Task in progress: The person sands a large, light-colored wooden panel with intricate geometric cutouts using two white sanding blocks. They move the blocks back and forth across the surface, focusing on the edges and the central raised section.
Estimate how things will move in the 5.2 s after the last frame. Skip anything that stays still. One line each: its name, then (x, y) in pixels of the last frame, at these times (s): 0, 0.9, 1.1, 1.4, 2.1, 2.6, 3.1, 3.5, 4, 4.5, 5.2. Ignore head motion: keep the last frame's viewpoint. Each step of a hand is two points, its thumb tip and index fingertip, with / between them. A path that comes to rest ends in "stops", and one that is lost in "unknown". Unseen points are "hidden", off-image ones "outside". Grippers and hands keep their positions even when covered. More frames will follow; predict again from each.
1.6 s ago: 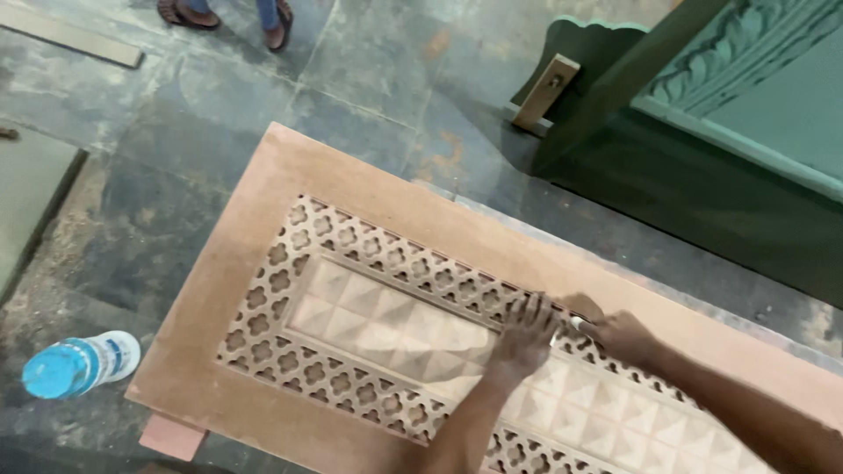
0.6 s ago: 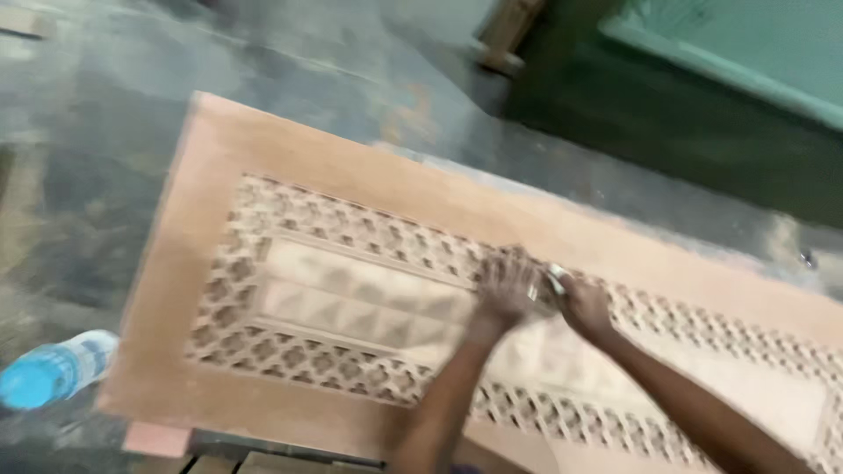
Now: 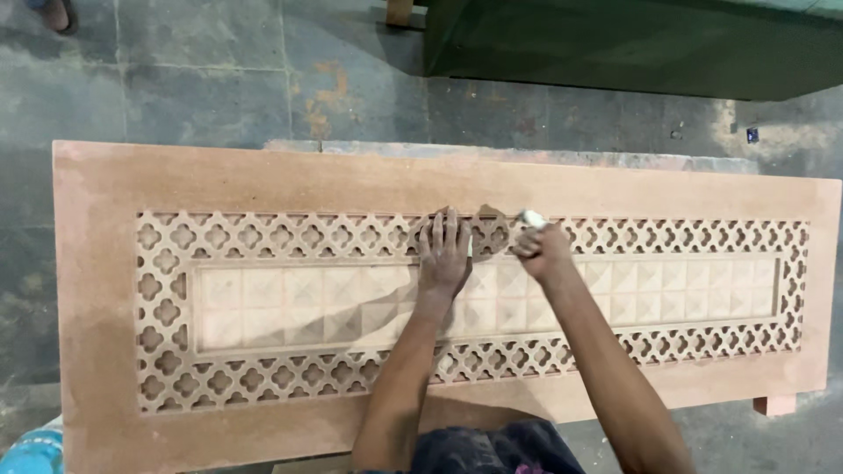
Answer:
small white sanding block: (532, 220) (534, 237) (527, 224) (512, 223) (507, 227) (509, 227) (510, 226) (511, 225) stops
small white sanding block: (469, 245) (474, 239) (475, 238) (475, 239) (476, 239) (498, 239) (496, 238) (496, 235) (499, 238) stops
left hand: (464, 242)/(463, 221) (476, 246)/(464, 216) (473, 244)/(459, 213) (470, 240)/(459, 214) (473, 244)/(459, 214) (508, 253)/(491, 215) (499, 243)/(487, 212) (504, 245)/(489, 210) (497, 237)/(491, 208) (494, 237)/(489, 210) (509, 238)/(496, 210)
right hand: (537, 218)/(532, 220) (534, 241)/(523, 230) (526, 223)/(519, 220) (514, 225)/(512, 223) (506, 228)/(504, 217) (507, 235)/(509, 227) (509, 235)/(504, 223) (512, 230)/(509, 219) (515, 231)/(511, 222) (521, 238)/(512, 223) (511, 224)/(507, 226)

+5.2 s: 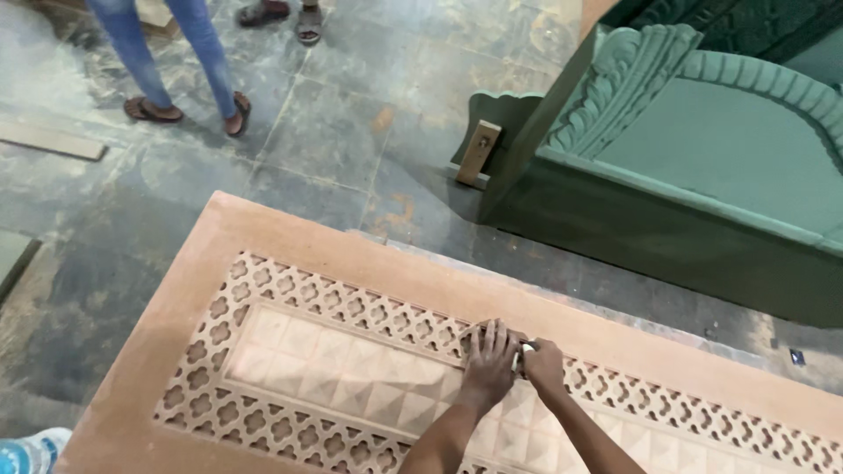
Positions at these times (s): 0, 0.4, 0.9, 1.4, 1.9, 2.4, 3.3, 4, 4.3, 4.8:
small white sanding block: (527, 348) (526, 343) (511, 347) (558, 356) (542, 356) (548, 353) (546, 354) (542, 355) (542, 351) (579, 355)
left hand: (518, 360)/(511, 330) (518, 354)/(513, 330) (502, 355)/(502, 331) (509, 371)/(527, 350) (511, 372)/(515, 349) (513, 362)/(520, 345) (513, 364)/(520, 349) (509, 366)/(518, 345) stops
right hand: (523, 350)/(519, 352) (519, 347)/(516, 344) (513, 344)/(519, 344) (556, 356)/(548, 351) (532, 359)/(541, 362) (546, 357)/(538, 355) (557, 382)/(542, 364) (547, 363)/(539, 356) (544, 363)/(542, 356) (583, 341)/(569, 343)

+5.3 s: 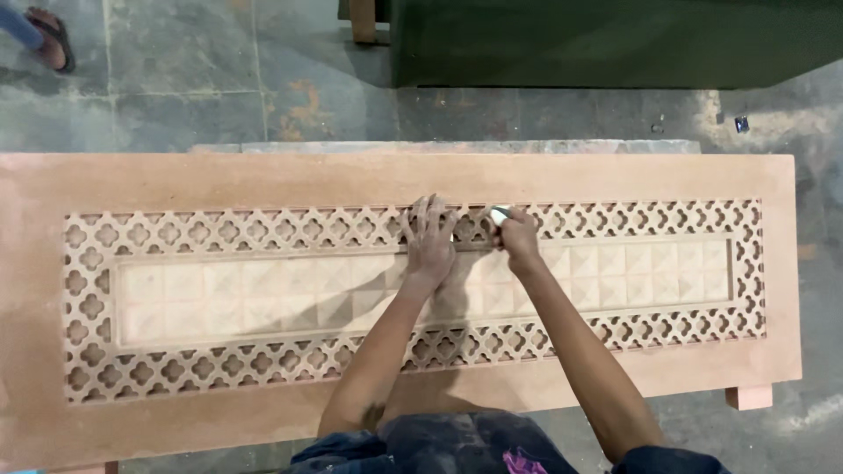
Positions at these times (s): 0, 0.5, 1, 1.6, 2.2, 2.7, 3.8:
small white sanding block: (498, 216) (479, 218) (480, 217) (482, 212) (488, 208) (498, 207) (480, 213)
left hand: (445, 236)/(453, 214) (448, 233)/(451, 213) (453, 229)/(453, 210) (454, 224)/(452, 208) (457, 233)/(459, 207) (464, 244)/(460, 215) (456, 234)/(456, 215)
right hand: (498, 218)/(489, 214) (485, 222)/(481, 213) (478, 213)/(480, 218) (484, 213)/(483, 210) (495, 217)/(486, 206) (504, 213)/(495, 212) (479, 218)/(477, 212)

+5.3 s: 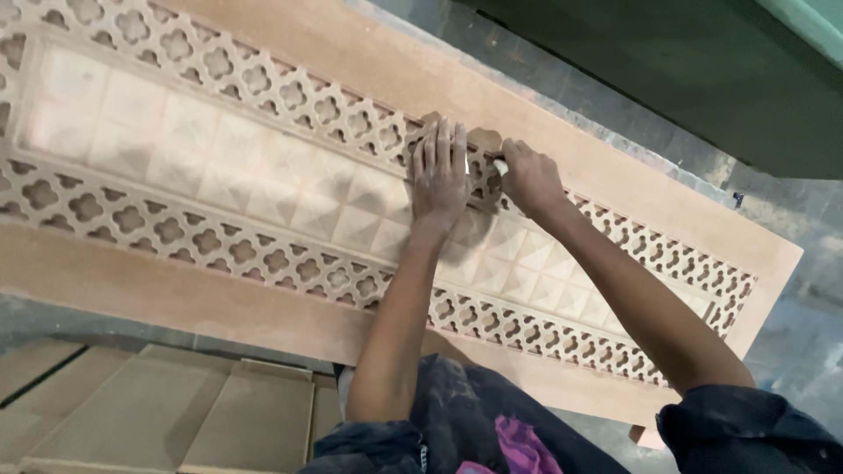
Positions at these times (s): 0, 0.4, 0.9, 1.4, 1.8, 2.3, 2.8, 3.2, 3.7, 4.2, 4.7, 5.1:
small white sanding block: (501, 166) (488, 153) (489, 158) (511, 154) (466, 145) (464, 147) (465, 147) (424, 119) hidden hidden hidden hidden
small white sanding block: (466, 165) (461, 156) (458, 155) (456, 154) (424, 166) (425, 168) (420, 170) (424, 166) (426, 172) (406, 194) (308, 127) (309, 124)
left hand: (464, 164)/(457, 125) (464, 154)/(449, 120) (464, 160)/(454, 126) (467, 156)/(439, 117) (435, 164)/(399, 132) (416, 161)/(395, 130) (415, 162)/(393, 131) (416, 161)/(395, 130) (420, 173)/(397, 133) (407, 175)/(381, 142) (304, 114)/(270, 78) (310, 110)/(277, 81)
right hand: (509, 168)/(509, 151) (495, 167)/(492, 152) (488, 166)/(492, 158) (520, 156)/(519, 150) (478, 149)/(475, 136) (472, 154)/(466, 147) (479, 147)/(472, 143) (432, 126)/(429, 117) (411, 131)/(420, 126) (406, 126)/(416, 123) (407, 123)/(411, 118) (380, 115)/(387, 112)

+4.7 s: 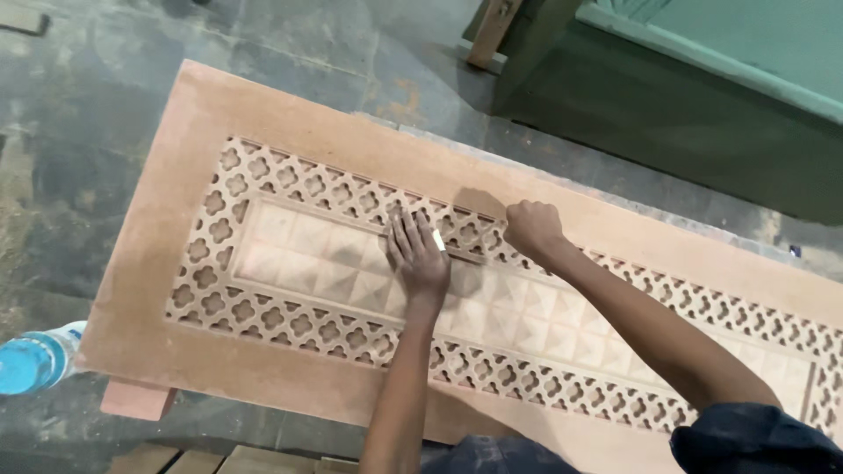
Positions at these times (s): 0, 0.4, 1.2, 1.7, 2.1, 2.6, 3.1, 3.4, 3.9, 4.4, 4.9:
small white sanding block: hidden hidden hidden (479, 219) (478, 217) (476, 215) hidden hidden hidden (434, 205) (435, 205)
right hand: (505, 226)/(507, 222) (481, 222)/(485, 219) (500, 226)/(508, 224) (484, 224)/(481, 218) (480, 225)/(489, 235) (484, 218)/(483, 210) (460, 219)/(467, 221) (457, 217)/(464, 218) (455, 210)/(466, 212) (441, 208)/(440, 205) (430, 206)/(439, 205)

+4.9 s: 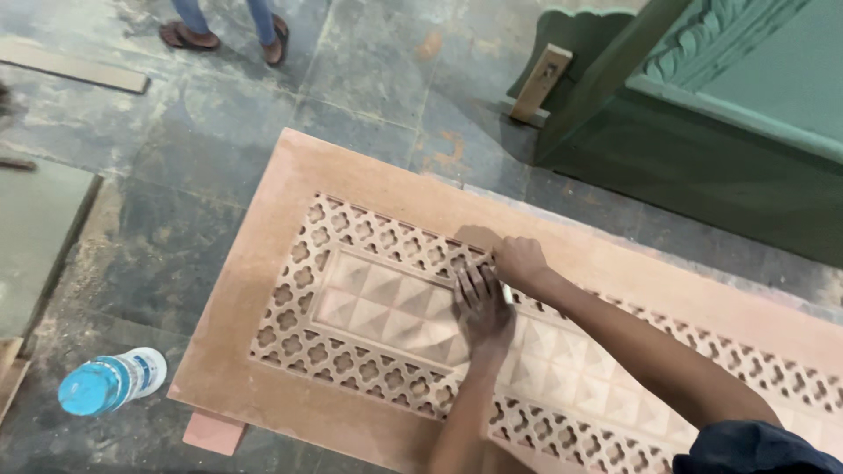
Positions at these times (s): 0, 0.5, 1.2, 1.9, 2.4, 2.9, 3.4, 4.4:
small white sanding block: (503, 264) (505, 265) hidden hidden hidden (494, 250) (456, 248) hidden
small white sanding block: (507, 294) (512, 297) (513, 298) (511, 302) (506, 297) (502, 292) (449, 277) (451, 272)
left hand: (510, 297)/(485, 267) (509, 293)/(490, 269) (508, 293)/(487, 269) (510, 302)/(485, 273) (508, 301)/(484, 271) (496, 287)/(479, 263) (451, 274)/(426, 256) (457, 281)/(424, 254)
right hand: (498, 265)/(505, 264) (503, 266)/(498, 258) (498, 262)/(507, 260) (478, 260)/(485, 261) (474, 258)/(482, 258) (492, 247)/(495, 246) (455, 255)/(461, 247) (430, 241)/(439, 236)

